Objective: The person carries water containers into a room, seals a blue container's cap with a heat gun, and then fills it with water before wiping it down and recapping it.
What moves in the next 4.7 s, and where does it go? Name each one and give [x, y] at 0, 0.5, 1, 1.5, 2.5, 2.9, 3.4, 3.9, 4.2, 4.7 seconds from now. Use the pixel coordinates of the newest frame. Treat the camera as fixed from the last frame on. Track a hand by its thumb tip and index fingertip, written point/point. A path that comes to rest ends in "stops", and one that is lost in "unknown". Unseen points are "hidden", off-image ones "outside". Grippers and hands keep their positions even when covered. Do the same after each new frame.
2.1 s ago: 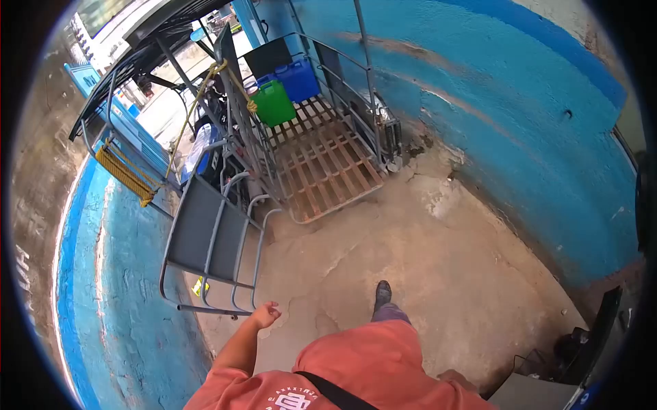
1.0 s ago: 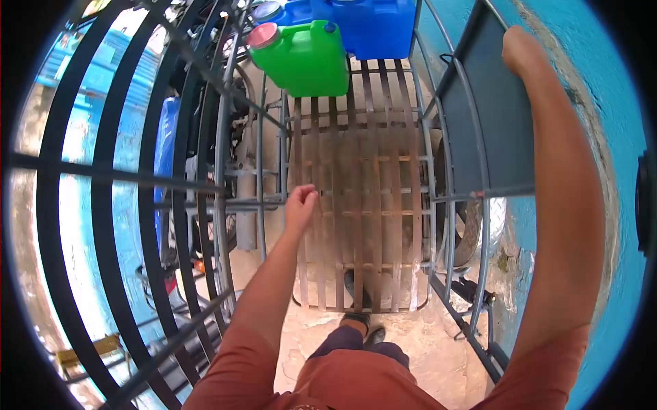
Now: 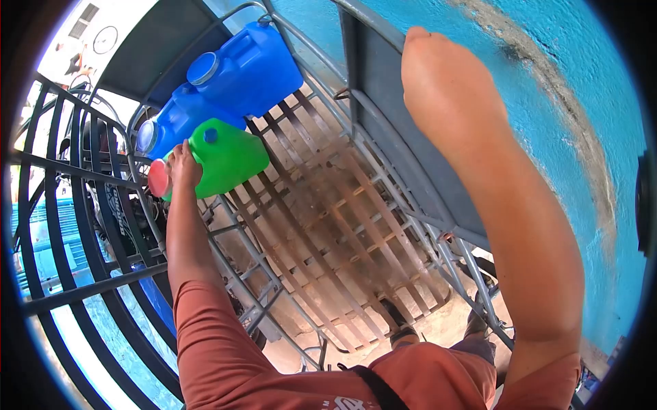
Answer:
green jerrycan with red cap: [218, 159] [233, 210] [244, 221] [244, 221] [244, 221] [244, 221] [244, 221] [244, 221] [244, 221] [238, 240]
blue jerrycan with light blue cap: [251, 72] [251, 72] [251, 72] [253, 68] [272, 109] [302, 160] [338, 163] stops
blue jerrycan with dark blue cap: [183, 118] [183, 118] [183, 118] [183, 118] [183, 118] [183, 118] [183, 118] [208, 132] [226, 156] [302, 226]
left hand: [194, 166]/[187, 141] [208, 215]/[219, 202] [214, 123]/[216, 110] [231, 83]/[212, 62] [278, 127]/[279, 121] [299, 158]/[307, 153] [232, 110]/[220, 86] [207, 123]/[202, 113] [237, 169]/[240, 160] [232, 259]/[209, 257]

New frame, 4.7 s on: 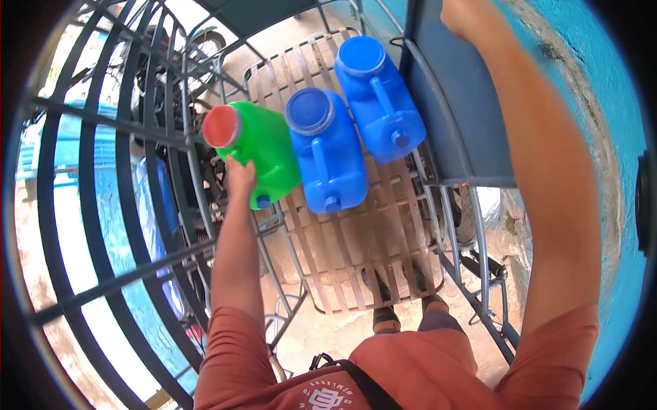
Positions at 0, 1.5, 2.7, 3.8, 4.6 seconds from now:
green jerrycan with red cap: [261, 152] [374, 374] outside outside outside
blue jerrycan with light blue cap: [380, 100] [380, 100] [382, 316] outside outside
blue jerrycan with dark blue cap: [326, 152] [339, 307] outside outside outside
left hand: [250, 161]/[228, 155] [346, 361]/[348, 358] outside outside outside
right hand: [459, 19]/[459, 21] [347, 263]/[347, 255] [385, 360]/[373, 355] outside outside

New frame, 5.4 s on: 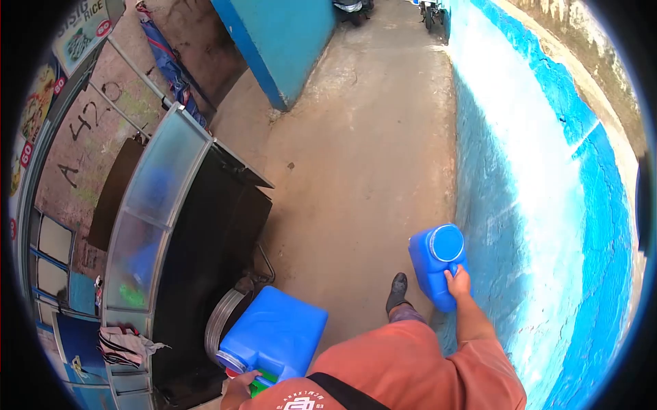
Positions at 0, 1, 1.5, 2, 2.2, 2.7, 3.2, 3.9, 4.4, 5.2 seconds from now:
green jerrycan with red cap: [262, 383] [359, 47] [372, 3] outside outside outside outside outside outside outside
blue jerrycan with light blue cap: [438, 266] [447, 89] [437, 48] [424, 19] [420, 16] outside hidden hidden outside outside
blue jerrycan with dark blue cap: [274, 336] [341, 64] [350, 16] outside outside outside outside outside outside outside
left hand: [260, 370]/[260, 374] [347, 46]/[345, 49] [357, 2]/[357, 4] outside outside outside outside outside outside outside
right hand: [446, 272]/[455, 270] [447, 95]/[454, 99] [440, 52]/[446, 56] [426, 25]/[433, 29] [423, 21]/[428, 24] [414, 3]/[418, 5] outside outside outside outside

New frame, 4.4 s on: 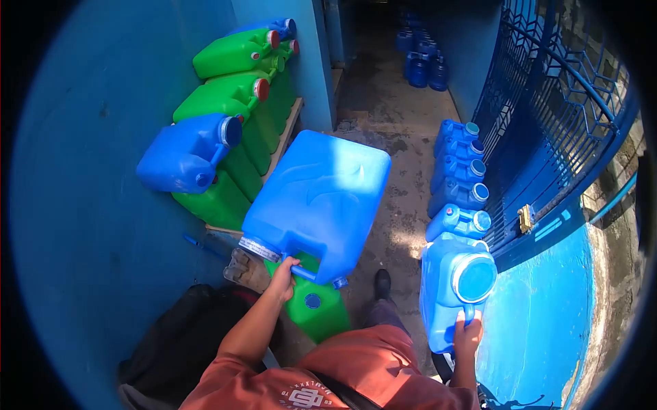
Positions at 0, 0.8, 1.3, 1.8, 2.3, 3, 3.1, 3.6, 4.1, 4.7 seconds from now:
green jerrycan with red cap: [313, 305] [297, 208] [331, 229] [311, 182] [206, 96] [188, 89] [205, 71] [236, 40] hidden hidden
blue jerrycan with light blue cap: [457, 292] [212, 103] [192, 88] [192, 88] [192, 88] [192, 88] [192, 88] [192, 88] hidden hidden
blue jerrycan with dark blue cap: [318, 205] [284, 202] [280, 248] [239, 246] [164, 87] [187, 56] [187, 57] [164, 70] [164, 70] hidden
left hand: [298, 259]/[297, 262] [286, 211]/[287, 215] [308, 251]/[311, 253] [297, 219]/[294, 223] [214, 146]/[213, 141] [195, 125]/[182, 112] [204, 102]/[195, 93] [302, 77]/[303, 76] [336, 55]/[335, 56] [324, 38]/[325, 40]
right hand: [463, 314]/[471, 313] [255, 76]/[255, 78] [209, 107]/[199, 99] [313, 204]/[296, 206] [230, 64]/[228, 61] [218, 34]/[211, 42] [223, 36]/[218, 43] [359, 106]/[363, 108] [398, 107]/[401, 108] [381, 59]/[383, 61]

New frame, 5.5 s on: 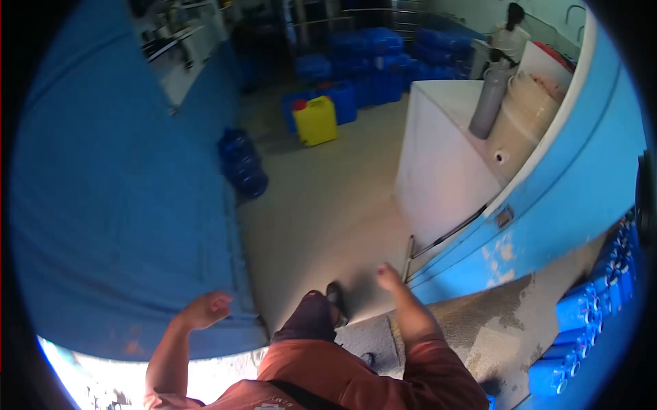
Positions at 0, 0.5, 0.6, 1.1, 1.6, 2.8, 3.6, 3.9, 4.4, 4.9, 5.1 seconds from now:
large blue water container: hidden [350, 48] [350, 48] [350, 48] [350, 48] [343, 29] [406, 24] [422, 16] [400, 23] [331, 65] [317, 75]
round blue screw cap: hidden hidden hidden [342, 71] [342, 71] [325, 47] [366, 14] [434, 45] [417, 50] [442, 71] [450, 71]
left hand: [231, 310]/[230, 299] [280, 182]/[287, 187] [291, 163]/[296, 166] [286, 127]/[284, 127] [307, 101]/[303, 104] [360, 60]/[355, 64] [445, 39]/[447, 34] [439, 28]/[433, 20] [422, 37]/[414, 27] [434, 53]/[447, 65] [440, 57]/[457, 71]
right hand: [376, 275]/[378, 273] [389, 204]/[391, 203] [398, 186]/[400, 187] [370, 105]/[371, 109] [409, 131]/[412, 134] [346, 30]/[344, 30] [393, 5]/[386, 1] [419, 18]/[418, 18] [403, 26]/[399, 27] [338, 73]/[329, 77] [323, 78]/[317, 82]

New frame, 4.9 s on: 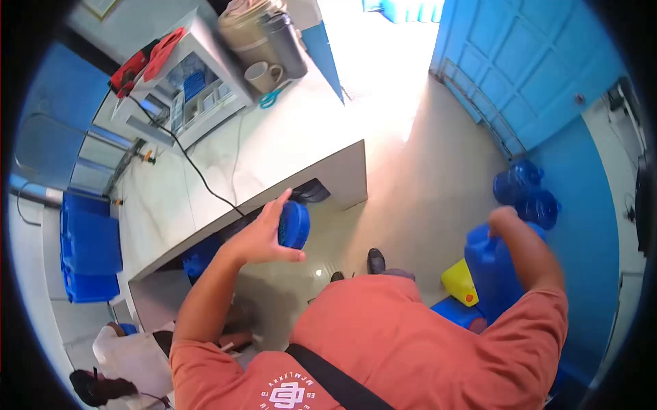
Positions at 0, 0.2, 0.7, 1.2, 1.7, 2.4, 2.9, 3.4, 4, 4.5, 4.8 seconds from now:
large blue water container: [501, 269] [508, 265] [504, 250] [367, 242] [227, 283] [117, 231] [119, 183] [111, 182] stops
round blue screw cap: [294, 225] [264, 260] [254, 282] [286, 250] [183, 282] [66, 196] [79, 166] stops
left hand: [302, 259]/[286, 191] [281, 282]/[256, 227] [277, 298]/[246, 247] [289, 280]/[263, 229] [185, 310]/[143, 271] [104, 249]/[73, 239] [92, 211]/[68, 210] [93, 202]/[67, 214] [93, 190]/[66, 202] stops
right hand: [488, 237]/[496, 227] [499, 251]/[503, 247] [484, 239]/[486, 237] [354, 245]/[355, 225] [206, 298]/[196, 273] [71, 222]/[77, 210] [197, 123]/[198, 124] [203, 60]/[205, 54] [214, 70]/[217, 64] [209, 66]/[211, 60] [209, 63]/[211, 57]

